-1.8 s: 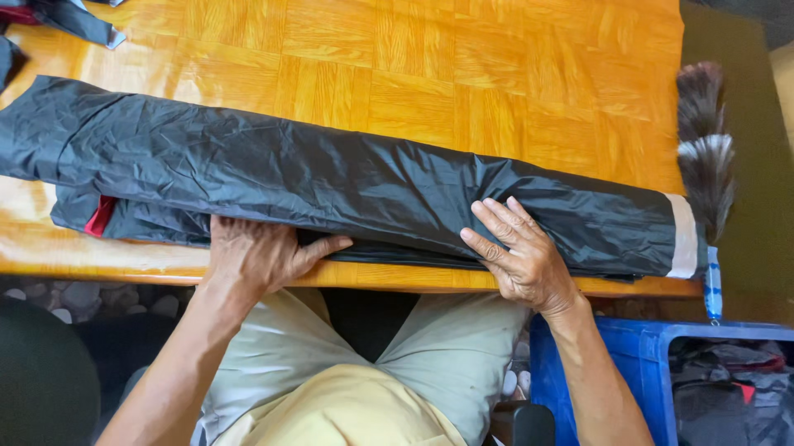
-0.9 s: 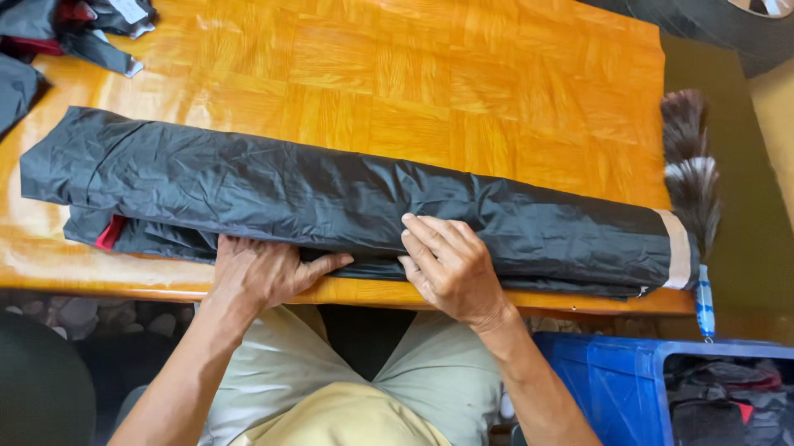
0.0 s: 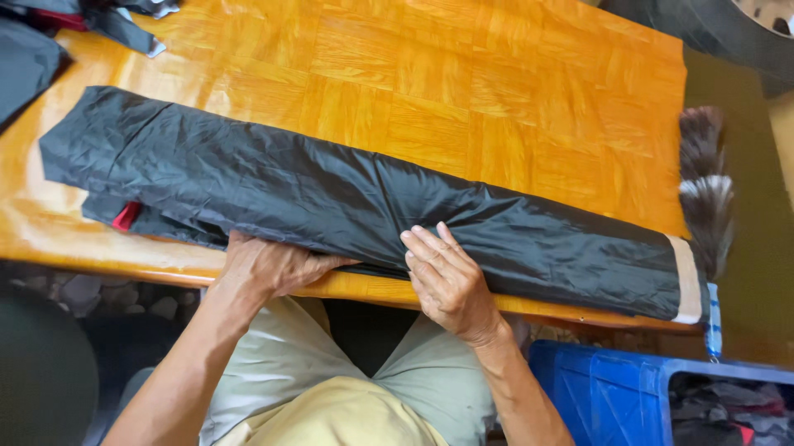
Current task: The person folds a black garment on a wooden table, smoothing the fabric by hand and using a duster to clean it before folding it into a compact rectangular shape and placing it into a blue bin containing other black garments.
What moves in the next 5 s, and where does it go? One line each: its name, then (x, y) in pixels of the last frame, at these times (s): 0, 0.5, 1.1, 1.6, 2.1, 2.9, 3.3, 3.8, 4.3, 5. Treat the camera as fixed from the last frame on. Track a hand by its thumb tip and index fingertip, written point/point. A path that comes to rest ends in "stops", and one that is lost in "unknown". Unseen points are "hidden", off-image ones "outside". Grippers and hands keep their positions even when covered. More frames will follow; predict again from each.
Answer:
black garment with reflective stripe: (370, 213) (380, 214) (367, 215) (361, 213) (361, 212) (368, 212) (369, 191) (368, 185) (349, 184) (330, 182)
feather duster with blue handle: (707, 213) (707, 213) (707, 213) (707, 213) (707, 213) (707, 213) (707, 213) (712, 212) (602, 128) (684, 218)
left hand: (361, 265)/(342, 216) (180, 184)/(151, 183) (440, 251)/(446, 201) (442, 261)/(445, 202) (445, 259)/(447, 200) (448, 260)/(449, 197) (450, 274)/(455, 185) (450, 239)/(458, 187) (451, 275)/(429, 164) (435, 230)/(414, 165)
right hand: (408, 274)/(407, 264) (415, 270)/(405, 265) (457, 232)/(471, 193) (463, 240)/(491, 190) (576, 235)/(606, 212) (539, 236)/(565, 208) (540, 220)/(566, 192) (707, 281)/(747, 272) (592, 279)/(608, 222) (652, 330)/(680, 295)

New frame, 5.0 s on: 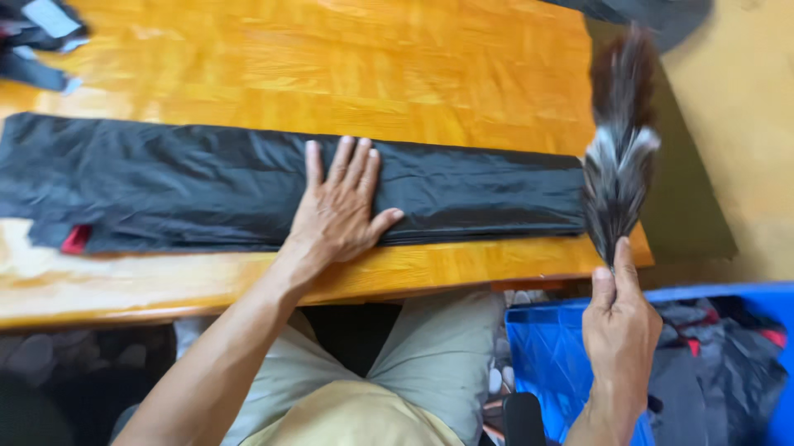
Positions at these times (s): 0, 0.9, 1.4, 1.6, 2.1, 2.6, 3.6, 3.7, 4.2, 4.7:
black garment with reflective stripe: (298, 191) (324, 193) (317, 191) (327, 190) (340, 192) (368, 201) (367, 197) (363, 188) (363, 188) (351, 192)
feather duster with blue handle: (618, 176) (384, 66) (620, 113) (626, 139) (629, 148) stops
left hand: (406, 220)/(376, 163) (416, 224)/(389, 164) (417, 224)/(392, 165) (416, 221)/(406, 166) (414, 222)/(405, 169) (302, 176)/(250, 132) (269, 182)/(212, 126) (276, 185)/(277, 123) (326, 195)/(305, 140) (264, 204)/(206, 135)
right hand: (608, 276)/(625, 243) (448, 155)/(450, 133) (630, 176)/(631, 170) (641, 204)/(645, 196) (439, 197)/(457, 152) (439, 199)/(454, 160) (441, 202)/(457, 158) (439, 200)/(456, 156) (438, 199)/(456, 154) (425, 202)/(443, 155)

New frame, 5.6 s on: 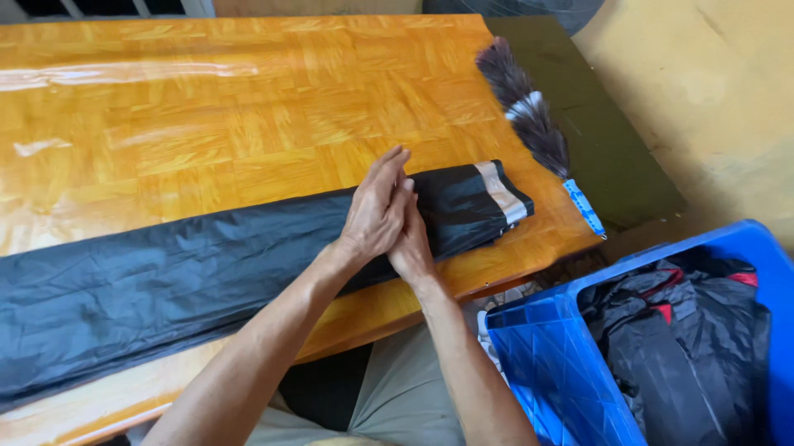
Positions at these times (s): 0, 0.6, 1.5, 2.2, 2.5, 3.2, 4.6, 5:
black garment with reflective stripe: (236, 268) (263, 266) (271, 266) (227, 273) (225, 273) (232, 277) (232, 277) (223, 283)
left hand: (411, 188)/(411, 155) (443, 249)/(431, 199) (446, 242)/(442, 197) (405, 195)/(390, 163) (403, 196)/(390, 158) (392, 195)/(394, 177) (420, 215)/(410, 188) (415, 216)/(408, 192)
right hand: (396, 207)/(398, 174) (522, 252)/(545, 253) (450, 199)/(481, 197) (443, 243)/(411, 222) (442, 261)/(438, 209) (399, 229)/(401, 184) (417, 174)/(414, 170) (411, 191)/(412, 172)

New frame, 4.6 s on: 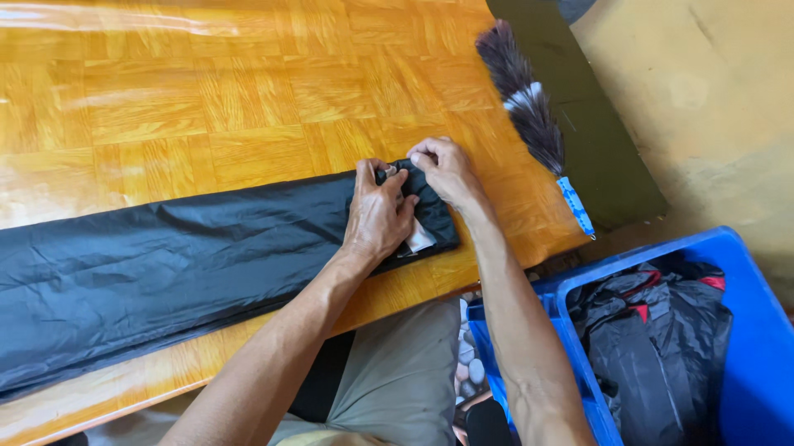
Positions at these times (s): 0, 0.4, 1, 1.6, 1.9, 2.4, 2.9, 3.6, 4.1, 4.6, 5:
black garment with reflective stripe: (205, 263) (194, 270) (180, 272) (187, 262) (223, 248) (232, 244) (236, 248) (223, 247) (164, 261) (174, 257) (172, 258)
left hand: (415, 206)/(406, 176) (410, 207)/(404, 180) (335, 160)/(336, 124) (321, 292)/(292, 208) (362, 224)/(363, 182) (422, 215)/(430, 194) (422, 224)/(424, 203) (421, 260)/(419, 203) (361, 145)/(371, 148) (370, 179)/(367, 155) (357, 179)/(356, 160)
right hand: (412, 161)/(409, 156) (407, 180)/(409, 159) (372, 204)/(380, 169) (405, 202)/(414, 167) (420, 198)/(431, 167) (430, 202)/(459, 157) (479, 222)/(498, 225) (453, 219)/(482, 213) (395, 259)/(388, 234) (414, 273)/(396, 225) (408, 277)/(392, 226)

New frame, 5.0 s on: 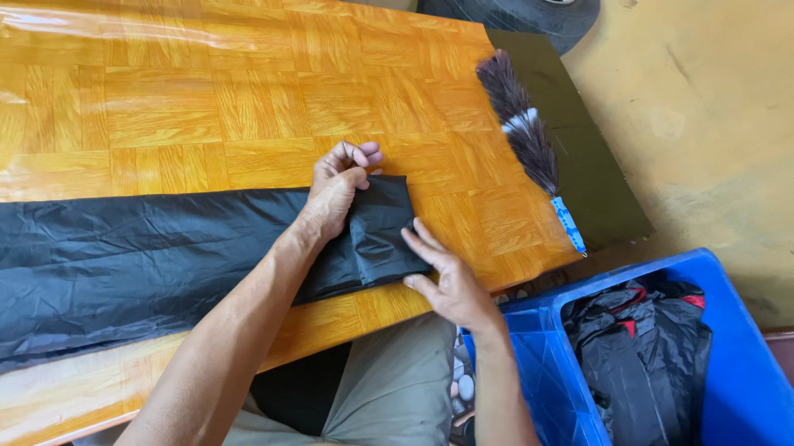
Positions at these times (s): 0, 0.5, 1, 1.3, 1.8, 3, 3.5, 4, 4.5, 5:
black garment with reflective stripe: (186, 260) (170, 263) (157, 265) (162, 266) (175, 262) (194, 242) (203, 238) (210, 238) (192, 239) (193, 242)
left hand: (367, 191)/(367, 172) (367, 192)/(371, 174) (334, 143)/(329, 132) (351, 214)/(356, 205) (361, 230)/(354, 202) (361, 255)/(356, 214) (371, 273)/(351, 212) (300, 265)/(217, 195) (369, 227)/(370, 184) (372, 241)/(382, 188)
right hand: (413, 286)/(400, 236) (393, 182)/(396, 178) (352, 208)/(372, 180) (353, 219)/(371, 183) (385, 204)/(394, 185) (366, 212)/(375, 177) (361, 219)/(365, 183) (359, 223)/(366, 184) (365, 223)/(367, 185) (371, 216)/(383, 178)

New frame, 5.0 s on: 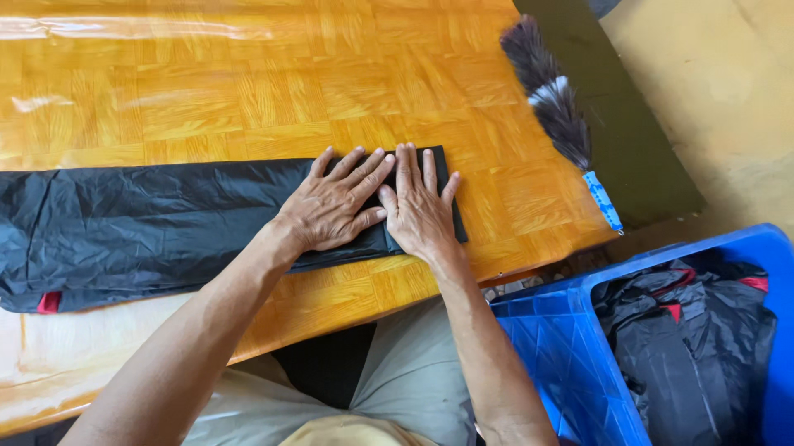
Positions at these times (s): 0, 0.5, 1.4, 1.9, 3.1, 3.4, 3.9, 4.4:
black garment with reflective stripe: (217, 223) (218, 221) (199, 222) (195, 225) (168, 229) (173, 229) stops
left hand: (387, 219)/(396, 166) (389, 221)/(389, 167) (381, 224)/(384, 166) (375, 240)/(374, 163) (314, 158)/(314, 119) (290, 146)/(264, 102) (304, 203)/(303, 173) (305, 207)/(308, 166)
right hand: (386, 195)/(399, 156) (405, 171)/(428, 154) (457, 205)/(483, 193) (364, 231)/(403, 203) (331, 162)/(344, 137) (305, 180)/(319, 151) (314, 184)/(336, 148) (320, 187)/(341, 153)

